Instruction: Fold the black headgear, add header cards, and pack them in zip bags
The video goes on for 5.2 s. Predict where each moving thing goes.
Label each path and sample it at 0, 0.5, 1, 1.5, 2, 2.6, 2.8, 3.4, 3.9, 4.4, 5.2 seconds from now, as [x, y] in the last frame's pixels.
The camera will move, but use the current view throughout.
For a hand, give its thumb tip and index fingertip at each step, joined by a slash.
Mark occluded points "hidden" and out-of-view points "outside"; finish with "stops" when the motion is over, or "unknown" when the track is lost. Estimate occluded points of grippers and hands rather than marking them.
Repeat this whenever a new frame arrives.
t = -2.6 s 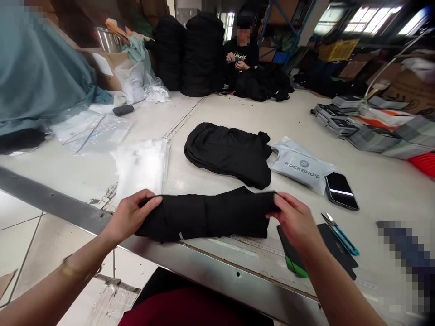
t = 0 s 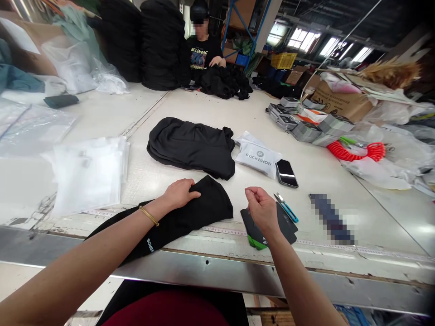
black headgear: [175, 220] [163, 217] [191, 201] [191, 197] [191, 210] [165, 213] [167, 213] [169, 214] [173, 222] [174, 238] [178, 227]
black and green header card: [258, 230] [258, 230] [258, 230] [258, 230] [258, 230] [258, 230] [258, 230] [258, 230] [258, 230] [258, 230] [267, 225]
left hand: [200, 192]/[195, 188] [170, 195]/[173, 197] unknown
right hand: [245, 191]/[242, 191] [140, 269]/[123, 258] [203, 208]/[196, 208] [183, 233]/[182, 214] [199, 212]/[203, 202] [206, 229]/[206, 226] [185, 228]/[190, 215] [190, 252]/[186, 242] [194, 219]/[193, 208] [180, 231]/[179, 219] [264, 225]/[279, 214]

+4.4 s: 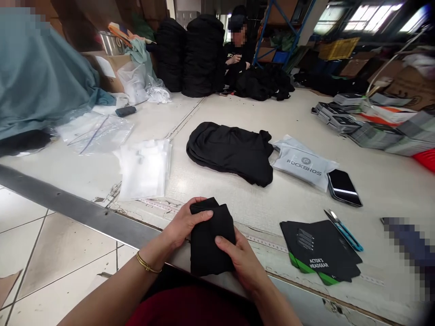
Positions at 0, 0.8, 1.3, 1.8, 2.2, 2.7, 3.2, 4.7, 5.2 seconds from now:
black headgear: [212, 237] [215, 227] [214, 227] [215, 228] [211, 227] [213, 230] [217, 236] stops
black and green header card: [313, 247] [319, 247] [318, 244] [327, 249] [250, 234] [220, 231] [224, 235] [220, 233] [222, 233]
left hand: [214, 212]/[210, 203] [222, 222]/[215, 211] [223, 223]/[215, 213] [222, 224]/[216, 212] [215, 211]/[216, 208] [221, 222]/[217, 212] [219, 222]/[221, 214] [203, 207]/[198, 193] [164, 173]/[160, 171]
right hand: [219, 232]/[216, 220] [314, 246]/[335, 237] [310, 257]/[341, 246] [340, 260]/[346, 247] [262, 242]/[266, 232] [236, 231]/[239, 220] [243, 233]/[243, 225] [223, 227]/[219, 223] [226, 228]/[221, 221]

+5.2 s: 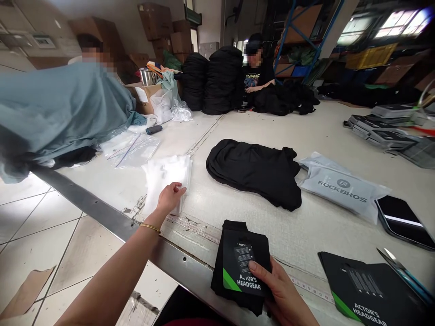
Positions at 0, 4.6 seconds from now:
frosted Rockbros zip bag: [167, 183] [240, 241]
left hand: [184, 188]/[181, 187] [256, 281]/[279, 270]
right hand: [250, 259]/[244, 248] [250, 238]/[239, 231]

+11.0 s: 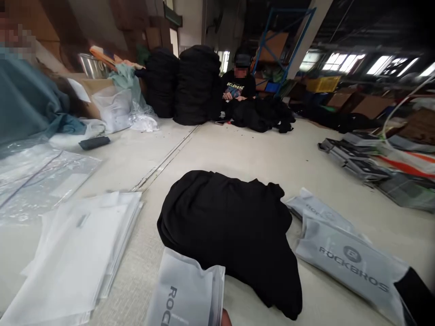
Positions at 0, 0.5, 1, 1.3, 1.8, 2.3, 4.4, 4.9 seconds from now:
frosted Rockbros zip bag: hidden hidden [348, 265] [373, 278] [369, 283] stops
black headgear: [231, 231] [231, 231] [231, 231] [223, 221] [226, 224] outside hidden outside

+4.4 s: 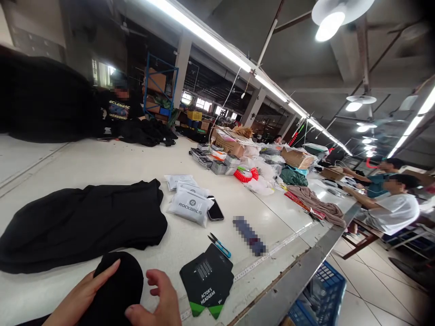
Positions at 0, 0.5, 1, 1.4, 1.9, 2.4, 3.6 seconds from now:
blue thread snips: [220, 245] [218, 245] [219, 248] [154, 286] [149, 279] [150, 279] [167, 270]
right hand: [135, 316]/[149, 277] [217, 246]/[217, 240] [213, 242]/[211, 242] [135, 295]/[139, 281] [134, 288]/[138, 275] [137, 286]/[139, 276] [147, 277]/[152, 266]

